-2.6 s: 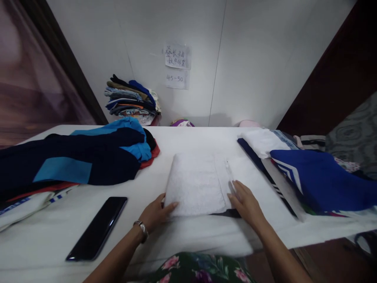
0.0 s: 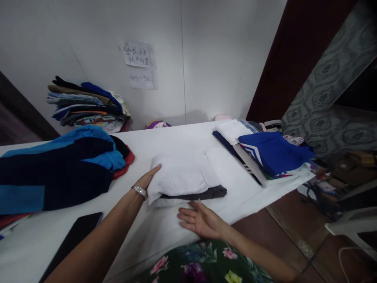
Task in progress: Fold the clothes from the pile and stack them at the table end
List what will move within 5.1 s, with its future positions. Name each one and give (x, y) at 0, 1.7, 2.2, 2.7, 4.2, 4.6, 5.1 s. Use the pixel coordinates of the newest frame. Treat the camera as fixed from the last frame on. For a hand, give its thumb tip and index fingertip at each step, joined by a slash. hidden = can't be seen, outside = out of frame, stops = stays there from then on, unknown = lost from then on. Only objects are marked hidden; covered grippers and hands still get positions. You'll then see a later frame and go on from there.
white folded garment: (184, 178) (224, 98) (218, 119) (216, 129) stops
navy jacket with light blue panels: (59, 169) (59, 169) (59, 169) (59, 169) outside outside outside
left hand: (163, 166)/(170, 172) (162, 186)/(165, 189) (169, 190)/(168, 190) (170, 191)/(169, 190) outside (70, 197)/(64, 177) (79, 184)/(83, 165)
right hand: (199, 199)/(188, 206) (229, 112)/(228, 111) unknown

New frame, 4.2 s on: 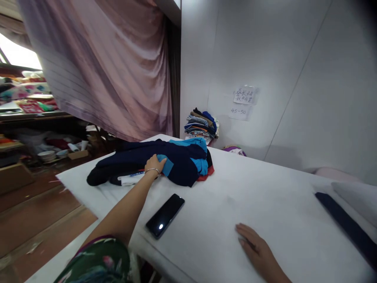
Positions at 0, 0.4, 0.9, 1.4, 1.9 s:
left hand: (166, 158)/(157, 156) (179, 174)/(183, 161) (184, 169)/(190, 159) (186, 144)/(184, 144) (185, 159)/(186, 156)

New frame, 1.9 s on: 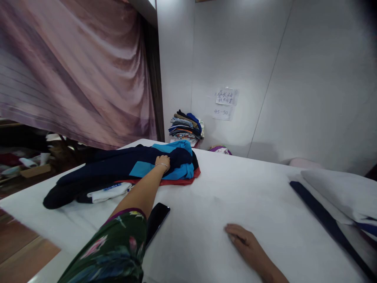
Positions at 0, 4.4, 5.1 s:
navy jacket with light blue panels: (138, 163) (175, 192) (190, 193)
left hand: (169, 164)/(171, 161) (166, 143)/(164, 146) (191, 153)/(190, 156)
right hand: (231, 236)/(225, 231) (232, 205)/(230, 202) (221, 181)/(221, 183)

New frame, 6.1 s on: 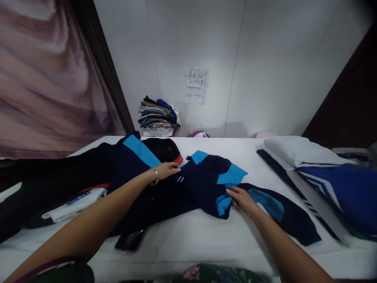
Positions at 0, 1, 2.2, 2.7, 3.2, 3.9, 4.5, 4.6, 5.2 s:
navy jacket with light blue panels: (180, 191) (174, 177) hidden (222, 169) (213, 189) (212, 189) (212, 188) (211, 189) (216, 189)
left hand: (181, 168)/(179, 167) (180, 128)/(181, 124) unknown
right hand: (226, 190)/(227, 194) (226, 163)/(227, 163) unknown

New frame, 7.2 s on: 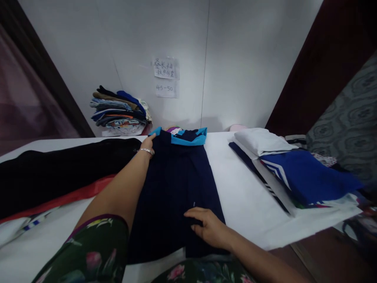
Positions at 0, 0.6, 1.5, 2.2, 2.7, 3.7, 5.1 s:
navy jacket with light blue panels: (171, 193) (168, 196) (168, 192) (169, 191) (171, 192) (169, 197) (175, 199)
left hand: (157, 130)/(160, 133) (183, 153)/(183, 162) (185, 163)/(184, 166) (180, 159)/(179, 154) (156, 147)/(157, 145) (184, 184)/(183, 175) (194, 169)/(191, 170)
right hand: (194, 230)/(182, 216) (193, 217)/(187, 205) (191, 215)/(186, 199) (191, 174)/(193, 163) (189, 176)/(192, 167) (194, 176)/(195, 167) (208, 155)/(203, 156)

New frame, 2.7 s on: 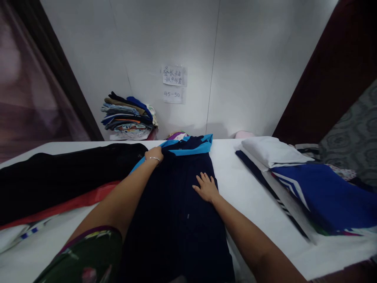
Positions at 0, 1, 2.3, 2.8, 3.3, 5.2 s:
navy jacket with light blue panels: (174, 203) (172, 209) (178, 210) (173, 208) (172, 201) (170, 206)
left hand: (161, 153)/(162, 151) (188, 196)/(187, 186) (199, 179)/(196, 179) (182, 179)/(183, 182) (192, 188)/(185, 180) (201, 200)/(196, 188)
right hand: (193, 186)/(197, 176) (199, 187)/(199, 176) (214, 164)/(209, 164) (213, 160)/(209, 162) (209, 145)/(210, 143) (200, 161)/(201, 152)

